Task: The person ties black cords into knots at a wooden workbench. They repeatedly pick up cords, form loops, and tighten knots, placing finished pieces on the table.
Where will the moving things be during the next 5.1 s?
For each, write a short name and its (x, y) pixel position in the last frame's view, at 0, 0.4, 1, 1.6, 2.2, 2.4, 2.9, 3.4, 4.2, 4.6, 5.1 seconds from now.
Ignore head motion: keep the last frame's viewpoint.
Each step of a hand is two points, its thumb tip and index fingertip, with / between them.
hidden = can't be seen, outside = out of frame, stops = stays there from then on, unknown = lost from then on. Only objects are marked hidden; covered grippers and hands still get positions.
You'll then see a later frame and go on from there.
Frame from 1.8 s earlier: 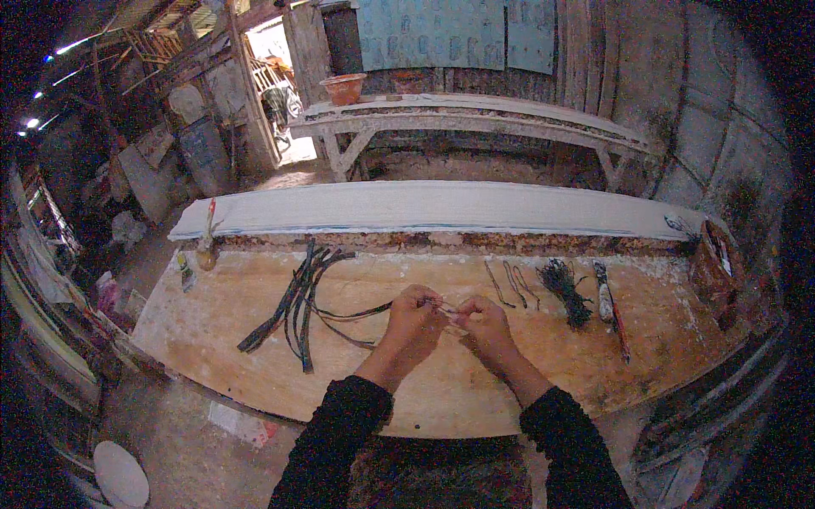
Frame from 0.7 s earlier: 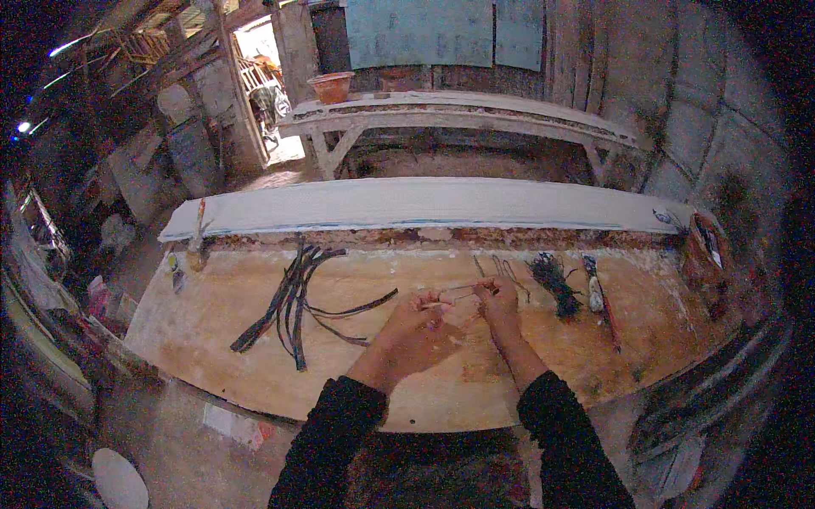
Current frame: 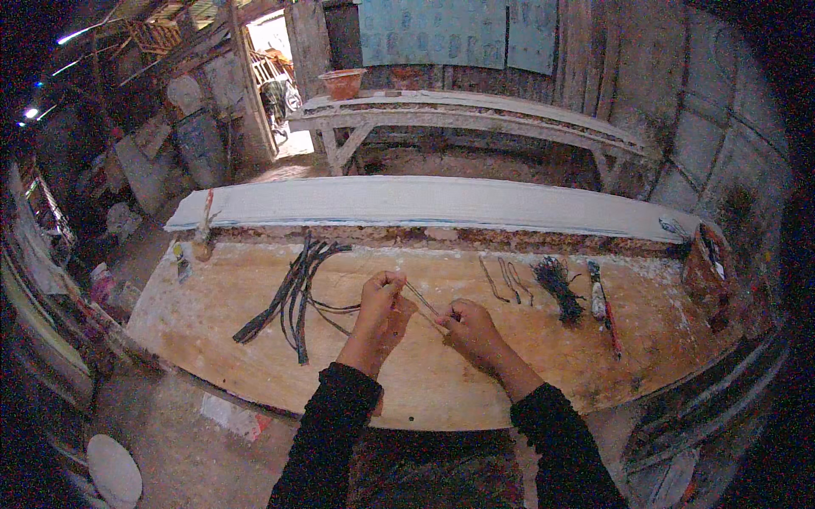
thin black knotted cord: (424, 304) (417, 300) (494, 276) stops
wide black plastic strip: (345, 309) (345, 309) (351, 306) (446, 322) (454, 305) (452, 319) (446, 311) stops
left hand: (403, 276)/(401, 281) (402, 272)/(400, 278) (370, 308)/(369, 298) (459, 327)/(461, 319) (461, 329)/(468, 313) (454, 305)/(450, 301) (451, 306)/(449, 305) (451, 305)/(452, 306) (442, 299)/(445, 299) (444, 299)/(445, 300) (453, 305)/(452, 304)
right hand: (437, 320)/(445, 324) (428, 324)/(438, 327) (501, 285)/(508, 284) (471, 291)/(462, 287) (459, 302)/(464, 295) (456, 315)/(462, 306) (446, 320)/(448, 312) (448, 318)/(449, 311) (449, 312)/(447, 305) (453, 312)/(451, 304) (456, 311)/(455, 309)

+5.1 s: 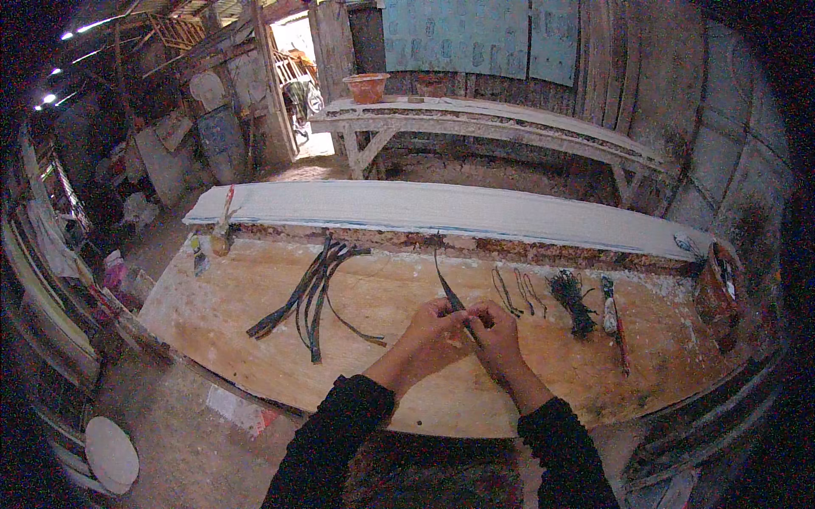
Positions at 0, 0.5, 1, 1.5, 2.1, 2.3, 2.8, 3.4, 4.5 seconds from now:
wide black plastic strip: (462, 316) (460, 314) (458, 315) (462, 312) (464, 314) (465, 316) (463, 314) (464, 321) (460, 333)

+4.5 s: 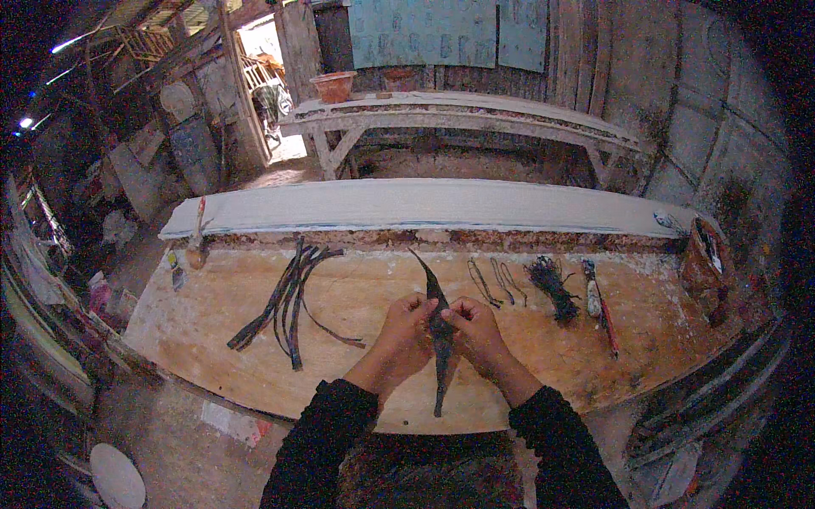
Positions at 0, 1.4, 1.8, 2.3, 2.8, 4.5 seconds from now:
wide black plastic strip: (441, 328) (457, 348) (455, 353) (450, 354) (447, 354) (445, 325)

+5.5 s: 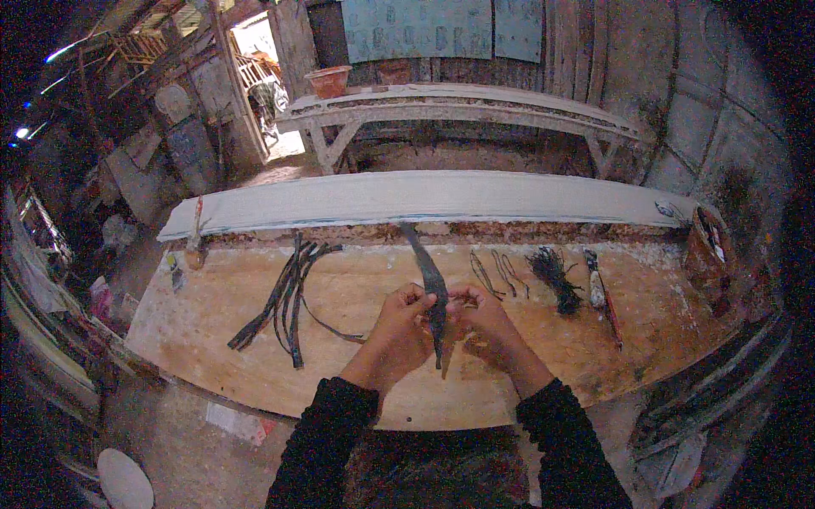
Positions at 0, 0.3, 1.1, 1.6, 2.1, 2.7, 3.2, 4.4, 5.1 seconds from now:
wide black plastic strip: (436, 291) (431, 293) (439, 281) (435, 276) (434, 272) (432, 273) (418, 289) (438, 313) (439, 314)
left hand: (438, 295)/(433, 298) (433, 292)/(427, 294) (440, 299)/(438, 298) (439, 300)/(436, 307) (440, 298)/(435, 303) (440, 300)/(431, 305) (421, 285)/(423, 285) (446, 309)/(450, 303) (446, 313)/(445, 303)
right hand: (447, 306)/(448, 304) (440, 317)/(442, 320) (436, 319)/(440, 320) (447, 307)/(451, 315) (444, 311)/(449, 312) (442, 313)/(446, 312) (427, 354)/(431, 353) (446, 312)/(450, 313) (445, 318)/(452, 317)

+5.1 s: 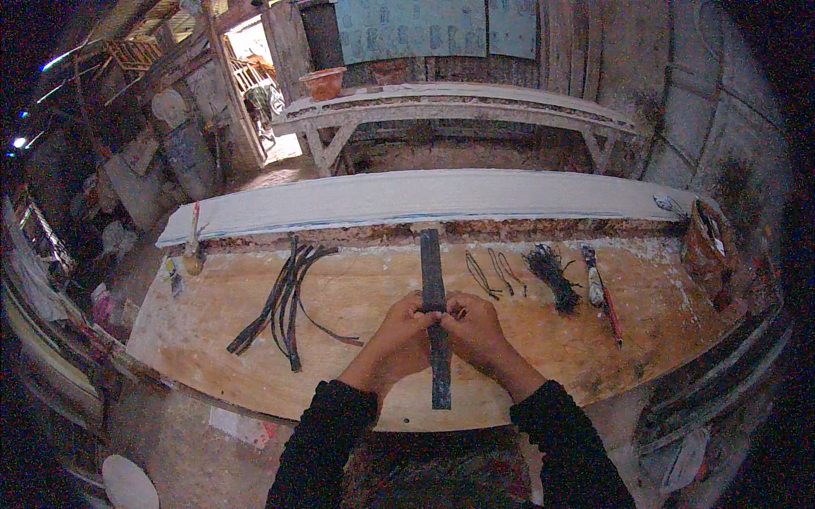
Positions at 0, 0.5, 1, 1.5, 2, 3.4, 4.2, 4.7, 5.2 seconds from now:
wide black plastic strip: (436, 314) (433, 322) (436, 324) (434, 316) (433, 312) (415, 294) (417, 304) (347, 280) (321, 283)
left hand: (443, 313)/(442, 303) (439, 313)/(444, 306) (435, 312)/(442, 306) (434, 306)/(440, 303) (434, 306)/(439, 304) (415, 286)/(416, 288) (422, 293)/(420, 298) (337, 266)/(336, 270) (300, 267)/(306, 272)
right hand: (442, 318)/(449, 317) (438, 313)/(441, 317) (443, 311)/(444, 319) (437, 318)/(440, 318) (443, 308)/(445, 317) (451, 292)/(447, 286) (425, 318)/(423, 323) (439, 313)/(445, 320) (529, 276)/(524, 288)

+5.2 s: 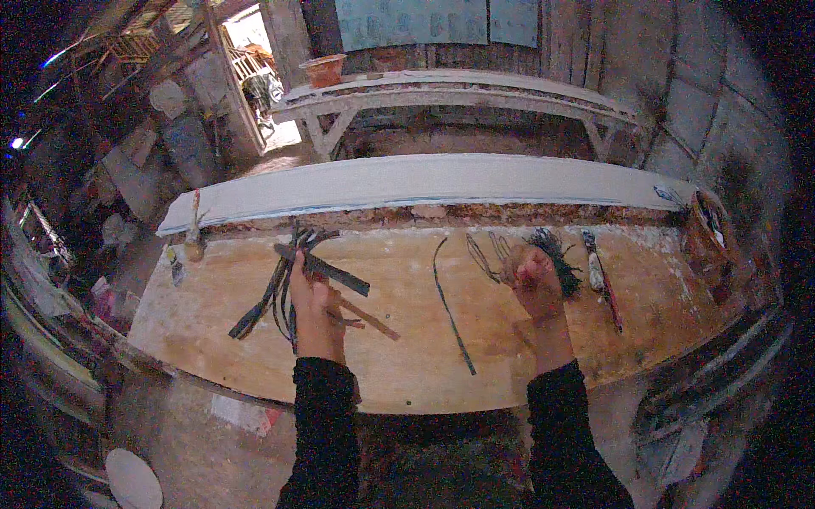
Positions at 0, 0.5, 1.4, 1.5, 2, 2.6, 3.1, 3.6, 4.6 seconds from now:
wide black plastic strip: (321, 267) (366, 270) (436, 298) (436, 298) (440, 301) (440, 301) (418, 296) (253, 293) (401, 292)
left hand: (300, 252)/(306, 257) (362, 262)/(357, 251) (439, 294)/(437, 288) (440, 295)/(438, 291) (440, 298)/(440, 294) (441, 298)/(441, 290) (406, 287)/(411, 283) (233, 277)/(236, 272) (410, 281)/(414, 270)
right hand: (528, 260)/(524, 272) (487, 266)/(498, 253) (443, 294)/(444, 300) (443, 296)/(446, 300) (442, 301)/(452, 302) (439, 300)/(453, 302) (443, 308)/(448, 306) (455, 302)/(462, 301) (448, 298)/(452, 297)

